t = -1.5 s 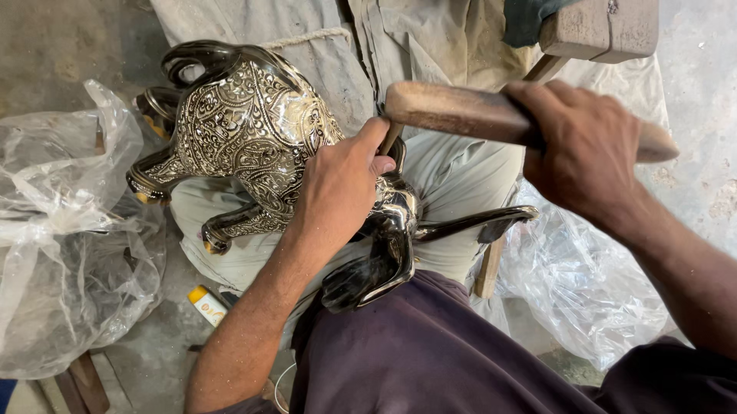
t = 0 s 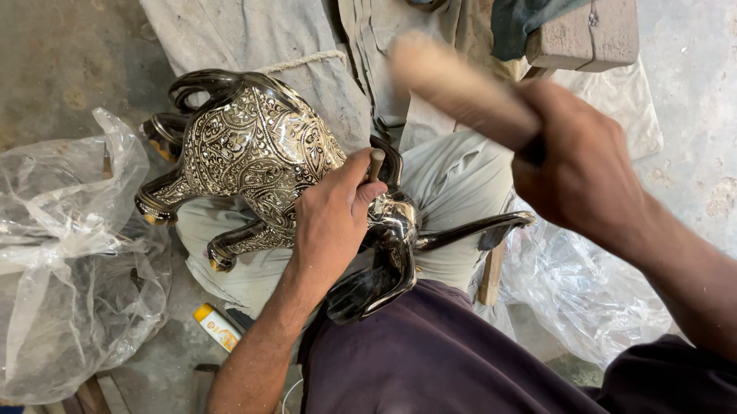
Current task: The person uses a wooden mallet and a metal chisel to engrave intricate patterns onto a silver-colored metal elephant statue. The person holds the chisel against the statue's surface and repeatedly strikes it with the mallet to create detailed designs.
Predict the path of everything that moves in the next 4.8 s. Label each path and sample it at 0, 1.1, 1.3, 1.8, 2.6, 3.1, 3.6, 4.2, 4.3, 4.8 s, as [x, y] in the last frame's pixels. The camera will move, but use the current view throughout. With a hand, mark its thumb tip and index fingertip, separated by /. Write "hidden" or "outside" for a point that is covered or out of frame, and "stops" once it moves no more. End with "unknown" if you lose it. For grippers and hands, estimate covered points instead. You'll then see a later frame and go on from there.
wooden mallet stick: [507, 117] [518, 153] [512, 148] [504, 141] [510, 154] [515, 157] [526, 168] [542, 181] [504, 186] [492, 210]
metal chisel: [374, 167] [342, 216] [352, 200] [370, 197] [369, 195] [361, 208] hidden hidden hidden hidden
left hand: [386, 184]/[374, 156] [366, 211]/[353, 198] [372, 204]/[357, 183] [386, 201]/[375, 186] [386, 204]/[378, 189] [384, 206]/[370, 201] [379, 216]/[366, 204] [365, 227]/[360, 220] [366, 226]/[360, 216] [362, 235]/[350, 223]
right hand: [522, 138]/[517, 106] [523, 149]/[514, 109] [526, 156]/[511, 116] [503, 144]/[495, 127] [513, 156]/[514, 131] [503, 152]/[510, 139] [514, 170]/[501, 146] [508, 174]/[519, 163] [515, 185]/[511, 161] [514, 185]/[515, 174]

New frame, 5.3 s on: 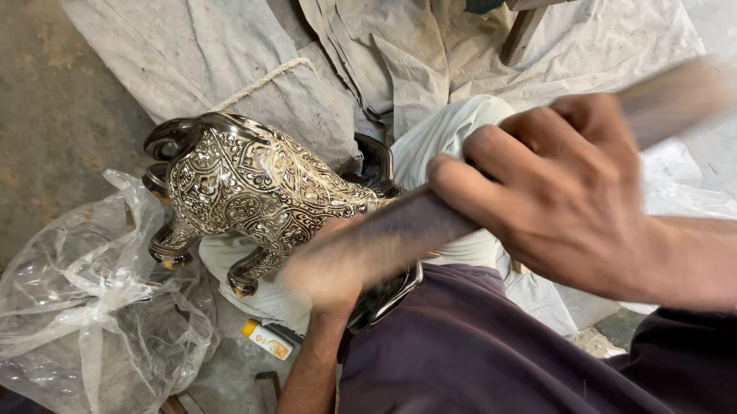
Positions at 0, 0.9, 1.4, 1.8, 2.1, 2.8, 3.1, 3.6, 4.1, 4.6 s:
wooden mallet stick: [507, 184] [542, 134] [494, 157] [510, 157] [465, 149] [472, 157] [527, 141] [491, 157] [506, 133] [477, 174]
left hand: [354, 233]/[349, 226] [372, 205]/[352, 195] [361, 219]/[355, 209] [362, 216]/[348, 207] [364, 216]/[350, 202] [361, 220]/[358, 214] [365, 224]/[354, 211] [365, 219]/[353, 208] [367, 216]/[356, 207] [369, 219]/[358, 202]
right hand: [465, 168]/[474, 166] [541, 136]/[511, 102] [505, 157]/[466, 115] [504, 158]/[463, 127] [491, 130]/[434, 119] [490, 137]/[442, 123] [493, 150]/[445, 128] [497, 155]/[450, 117] [481, 138]/[442, 125] [497, 146]/[464, 129]

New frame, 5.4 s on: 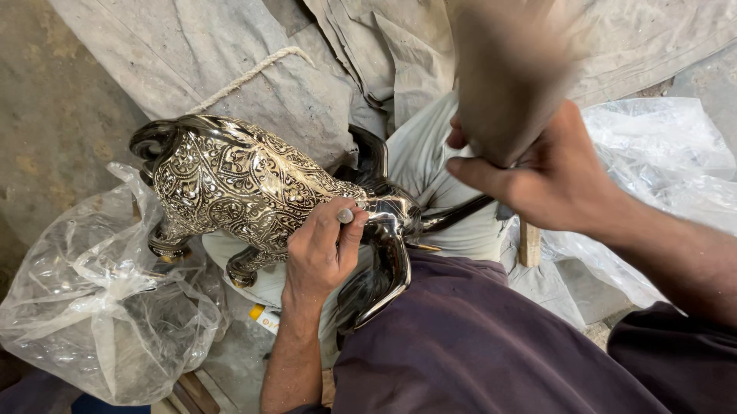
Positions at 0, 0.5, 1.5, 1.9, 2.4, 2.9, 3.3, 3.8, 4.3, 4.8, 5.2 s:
wooden mallet stick: [512, 98] [445, 156] [550, 166] [468, 193] [486, 205] [505, 197] [462, 211] [483, 191] [463, 206] [535, 200] [522, 195]
metal chisel: [347, 215] [367, 206] [412, 186] [416, 190] [422, 193] stops
left hand: [361, 216]/[349, 204] [361, 218]/[346, 201] [400, 209]/[408, 174] [404, 211]/[409, 185] [405, 214]/[408, 192] [403, 217]/[409, 193] [405, 219]/[406, 197] [404, 217]/[412, 188] [403, 215]/[408, 193] stops
right hand: [470, 156]/[460, 132] [462, 150]/[461, 122] [487, 220]/[503, 201] [461, 229]/[480, 211] [470, 235]/[491, 219] [471, 246]/[491, 223] [466, 248]/[488, 231] [467, 237]/[497, 221] [465, 236]/[483, 212] [468, 228]/[485, 218] [460, 232]/[481, 219]

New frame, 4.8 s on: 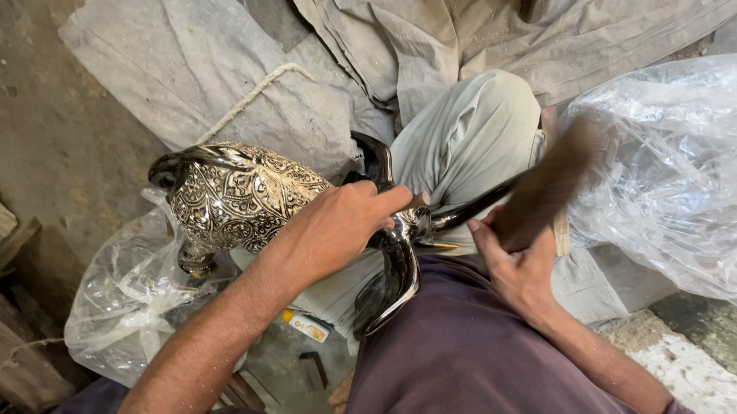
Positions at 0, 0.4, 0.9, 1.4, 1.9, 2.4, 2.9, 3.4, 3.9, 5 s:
wooden mallet stick: [544, 193] [528, 189] [463, 212] [499, 217] [514, 151] [302, 153] [279, 154] [360, 118] [344, 141] [479, 171]
metal chisel: [413, 202] [411, 204] [401, 212] [375, 190] [304, 221] [300, 220] [313, 219] [311, 217] [314, 215] hidden
left hand: [395, 221]/[392, 204] [392, 224]/[394, 204] [387, 227]/[406, 204] [373, 212]/[381, 186] [330, 222]/[302, 193] [325, 212]/[307, 211] [329, 209]/[316, 210] [328, 210]/[314, 208] [333, 210]/[320, 211] [325, 221]/[314, 207]
right hand: [472, 227]/[491, 215] [463, 232]/[486, 217] [467, 241]/[490, 218] [488, 252]/[503, 229] [502, 211]/[529, 150] [392, 120]/[322, 87] [365, 116]/[306, 95] [328, 118]/[304, 98] [353, 120]/[324, 109] [490, 169]/[443, 130]

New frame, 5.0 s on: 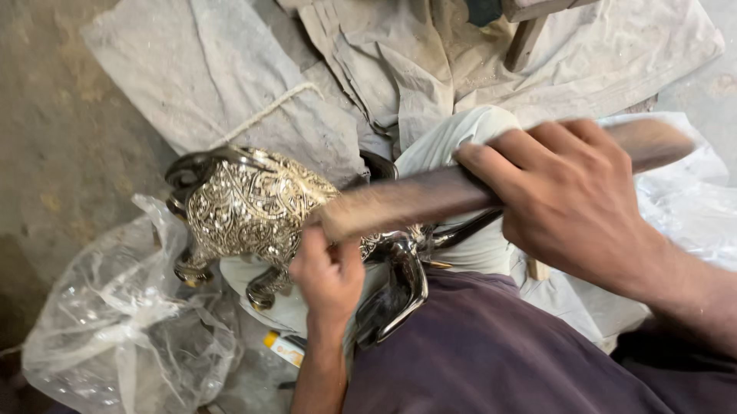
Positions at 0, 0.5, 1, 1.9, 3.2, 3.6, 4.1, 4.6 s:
wooden mallet stick: [507, 182] [519, 212] [497, 226] [566, 213] [549, 224] [545, 229] [493, 239] [506, 219]
metal chisel: hidden [410, 189] [429, 194] [441, 201] [440, 209] [440, 211] [439, 213] [431, 191]
engraved metal elephant statue: [294, 219] [315, 213] [322, 211] stops
left hand: [350, 224]/[339, 211] [415, 212]/[413, 173] [423, 212]/[428, 185] [426, 216]/[435, 196] [423, 222]/[439, 203] [417, 224]/[436, 206] [412, 224]/[430, 209] [424, 211]/[432, 182]
right hand: [515, 182]/[478, 145] [512, 261]/[529, 218] [514, 260]/[529, 210] [513, 261]/[545, 221] [506, 256]/[530, 222] [511, 261]/[525, 223] [508, 264]/[511, 224] [505, 246]/[514, 211]

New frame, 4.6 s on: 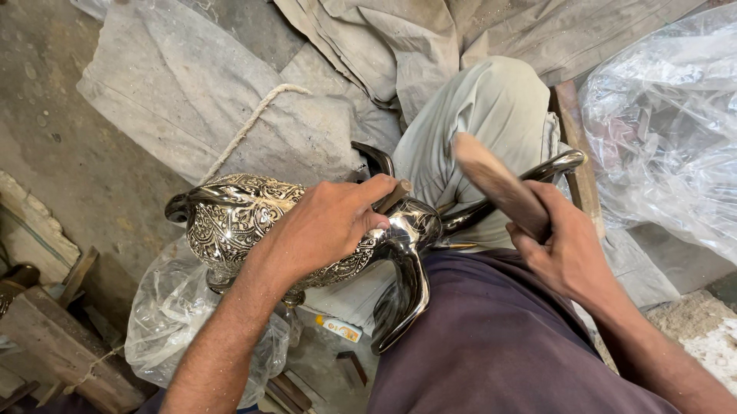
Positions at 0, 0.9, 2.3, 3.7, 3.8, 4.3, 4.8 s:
wooden mallet stick: [512, 195] [519, 187] [496, 178] [501, 147] [476, 124] [479, 154] [514, 177]
metal chisel: [393, 198] [395, 198] [347, 183] [363, 185] [366, 182] [373, 188] [376, 189]
left hand: [389, 223]/[393, 187] [387, 219]/[388, 192] [365, 194]/[347, 177] [375, 205]/[357, 180] [375, 206]/[361, 180] [379, 212]/[366, 181] [380, 213]/[370, 183]
right hand: [512, 229]/[522, 184] [527, 229]/[529, 178] [507, 215]/[516, 165] [511, 168]/[494, 131] [500, 177]/[490, 135] [505, 194]/[511, 154] [525, 202]/[515, 162]

